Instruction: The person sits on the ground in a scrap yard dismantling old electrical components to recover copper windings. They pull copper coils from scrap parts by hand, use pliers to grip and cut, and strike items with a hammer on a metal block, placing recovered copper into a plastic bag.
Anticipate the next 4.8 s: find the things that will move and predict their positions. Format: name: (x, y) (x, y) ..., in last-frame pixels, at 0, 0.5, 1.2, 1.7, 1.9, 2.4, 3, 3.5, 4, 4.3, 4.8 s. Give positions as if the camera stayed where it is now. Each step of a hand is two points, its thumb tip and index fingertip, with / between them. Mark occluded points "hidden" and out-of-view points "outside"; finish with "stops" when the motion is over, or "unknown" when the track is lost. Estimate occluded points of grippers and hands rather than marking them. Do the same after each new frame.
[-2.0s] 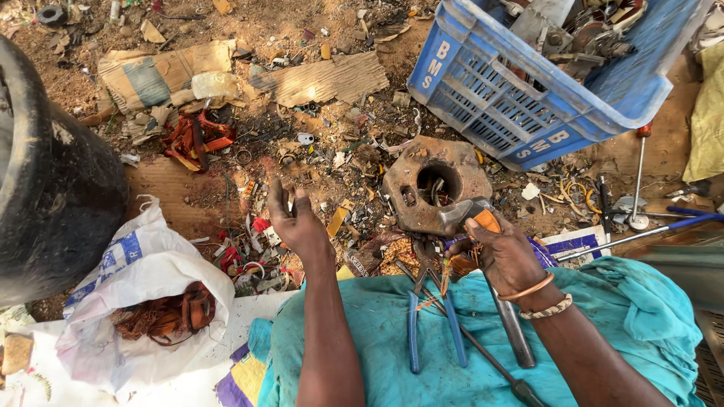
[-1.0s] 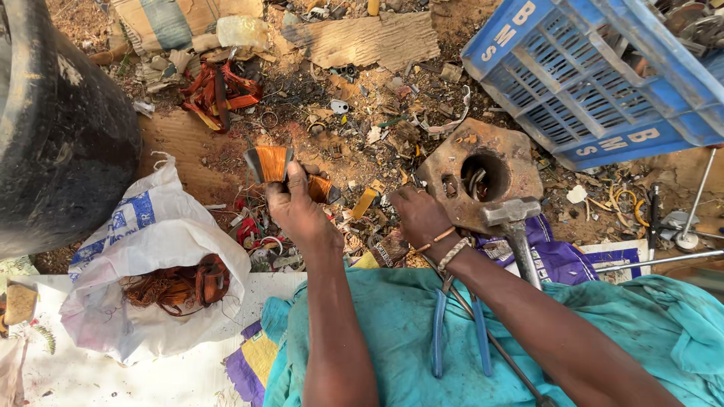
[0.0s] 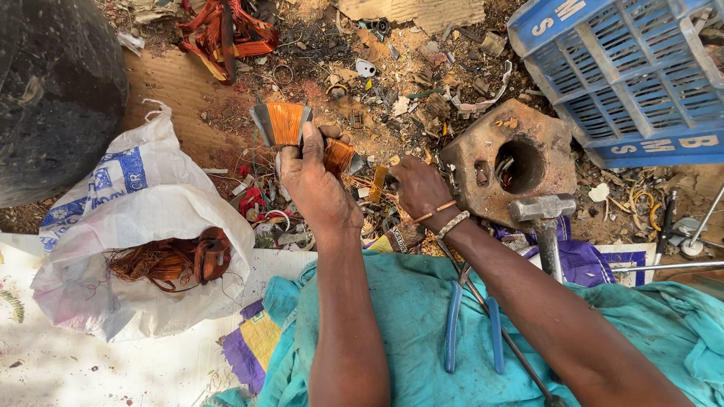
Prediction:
steel hammer: (547, 239) (547, 239) (538, 252) (533, 259) (531, 265) (538, 259) (552, 270) (542, 262) (520, 272) (542, 260) (531, 258)
copper coil wound on a dark core: (283, 124) (282, 125) (366, 100) (472, 150) (464, 168) (466, 177) (472, 188) (483, 192) (476, 195) stops
dark broken core fragment: (391, 181) (409, 192) hidden hidden hidden hidden hidden hidden hidden hidden hidden
left hand: (304, 128)/(312, 124) (302, 127)/(312, 124) (370, 113)/(383, 103) (462, 162)/(465, 128) (451, 183)/(458, 144) (458, 191)/(467, 156) (467, 205)/(477, 177) (471, 208)/(475, 173) (461, 209)/(481, 169) (461, 208)/(483, 173) (466, 211)/(483, 172)
right hand: (393, 172)/(379, 158) (390, 192)/(383, 174) (483, 146)/(476, 113) (521, 277)/(529, 287) (519, 284)/(508, 289) (524, 293)/(525, 292) (535, 297)/(538, 284) (529, 292)/(540, 262) (519, 285)/(525, 241) (542, 281)/(540, 244) (525, 275)/(527, 239)

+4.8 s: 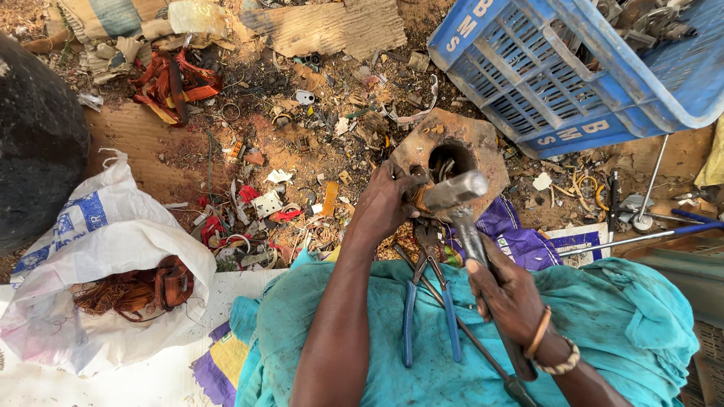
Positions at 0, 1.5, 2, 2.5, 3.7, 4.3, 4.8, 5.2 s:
steel hammer: (474, 249) (491, 258) (494, 252) (498, 258) stops
copper coil wound on a dark core: (421, 198) (425, 201) (430, 204) (433, 201) (353, 180) (349, 185) (399, 156) (429, 174)
left hand: (415, 214)/(424, 176) (415, 222)/(425, 183) (428, 226)/(437, 189) (442, 228)/(439, 186) (338, 158)/(342, 155) (343, 164)/(347, 162) (403, 150)/(403, 138) (429, 174)/(434, 164)
right hand: (469, 266)/(472, 232) (490, 271)/(484, 245) (498, 251)/(485, 253) (447, 213)/(446, 204) (496, 165)/(494, 161) (442, 164)/(438, 151) (537, 172)/(529, 140) (497, 172)/(498, 150)

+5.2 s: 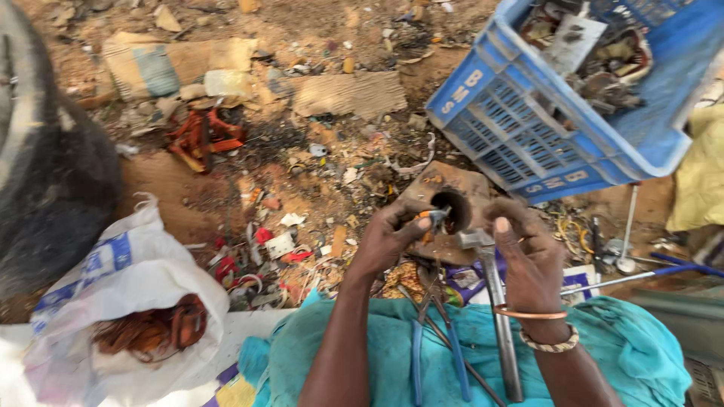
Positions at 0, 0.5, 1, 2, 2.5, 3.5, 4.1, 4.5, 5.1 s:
steel hammer: (496, 296) (496, 296) (496, 296) (496, 296) (489, 306) (491, 297) (477, 299) (498, 317) (498, 317)
copper coil wound on a dark core: (431, 219) (446, 241) (441, 235) (431, 238) (420, 245) (419, 248) (419, 249) (438, 261) (453, 257)
left hand: (432, 219)/(435, 210) (448, 237)/(450, 231) (420, 220)/(422, 218) (417, 245)/(416, 237) (402, 259)/(401, 256) (400, 258)/(404, 248) (401, 255)/(402, 251) (435, 266)/(427, 251) (452, 252)/(449, 255)
right hand: (493, 218)/(493, 198) (460, 241)/(458, 234) (459, 245)/(460, 237) (448, 251)/(453, 228) (479, 292)/(472, 292) (480, 289)/(475, 289) (467, 288)/(462, 286) (480, 275)/(489, 245) (466, 260)/(465, 246)

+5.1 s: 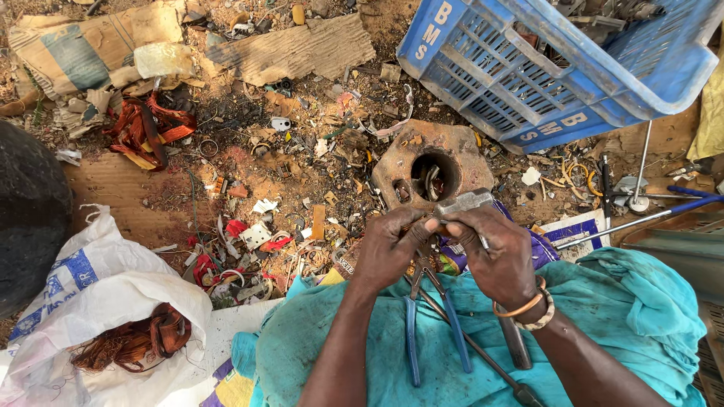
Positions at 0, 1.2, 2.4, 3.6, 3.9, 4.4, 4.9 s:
copper coil wound on a dark core: (439, 226) (435, 215) (433, 223) (435, 211) (438, 221) (436, 217) (431, 226)
left hand: (436, 223)/(434, 223) (429, 213)/(432, 210) (428, 211)/(426, 221) (429, 208)/(424, 193) (434, 231)/(437, 210) (431, 224)/(429, 205) (426, 229)/(429, 229)
right hand: (452, 228)/(451, 213) (443, 226)/(444, 206) (444, 242)/(445, 225) (439, 214)/(437, 217) (445, 224)/(448, 224) (445, 205)/(437, 221) (437, 237)/(436, 224)

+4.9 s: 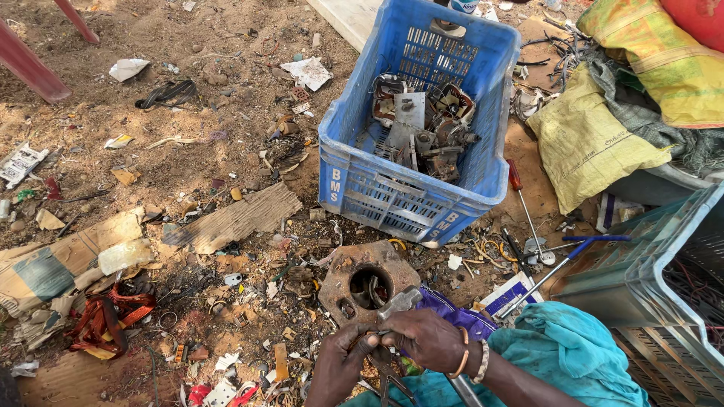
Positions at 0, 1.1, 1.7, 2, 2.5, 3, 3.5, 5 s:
steel hammer: (446, 364) (446, 364) (446, 364) (442, 362) (418, 336) (411, 328) (438, 357) (444, 380)
copper coil wound on a dark core: (380, 333) (380, 318) (348, 310) (344, 314) (345, 312) (345, 315) (346, 315) (374, 322)
left hand: (378, 338)/(382, 337) (377, 331)/(375, 315) (331, 327)/(332, 312) (323, 333)/(326, 318) (328, 329)/(329, 314) (335, 331)/(333, 320) (340, 324)/(331, 316) (360, 319)/(364, 312)
right hand: (386, 343)/(384, 331) (394, 330)/(388, 309) (359, 309)/(363, 295) (417, 324)/(426, 302) (413, 327)/(405, 328) (402, 323)/(397, 305) (430, 339)/(423, 343) (383, 314)/(380, 318)

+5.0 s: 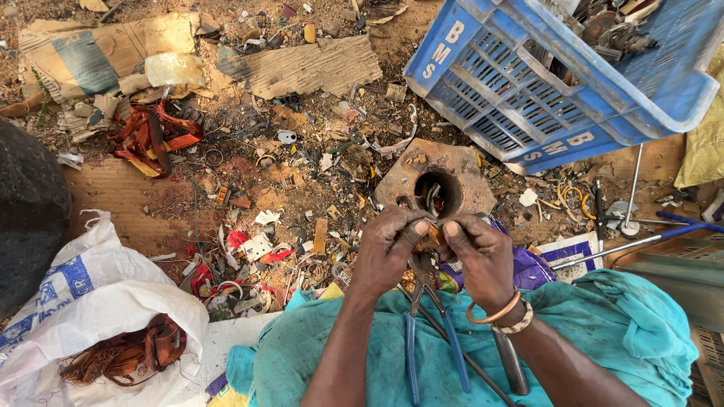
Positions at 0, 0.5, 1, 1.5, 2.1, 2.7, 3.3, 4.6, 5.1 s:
copper coil wound on a dark core: (434, 232) (432, 227) (435, 225) (424, 230) (409, 229) (411, 229) (412, 223) (431, 223) (431, 223)
right hand: (445, 227)/(438, 230) (439, 227)/(444, 219) (452, 217)/(450, 209) (441, 226)/(436, 219) (429, 238)/(428, 217) (431, 231)/(432, 219) (440, 226)/(436, 216) (451, 221)/(448, 208) (440, 227)/(442, 215)

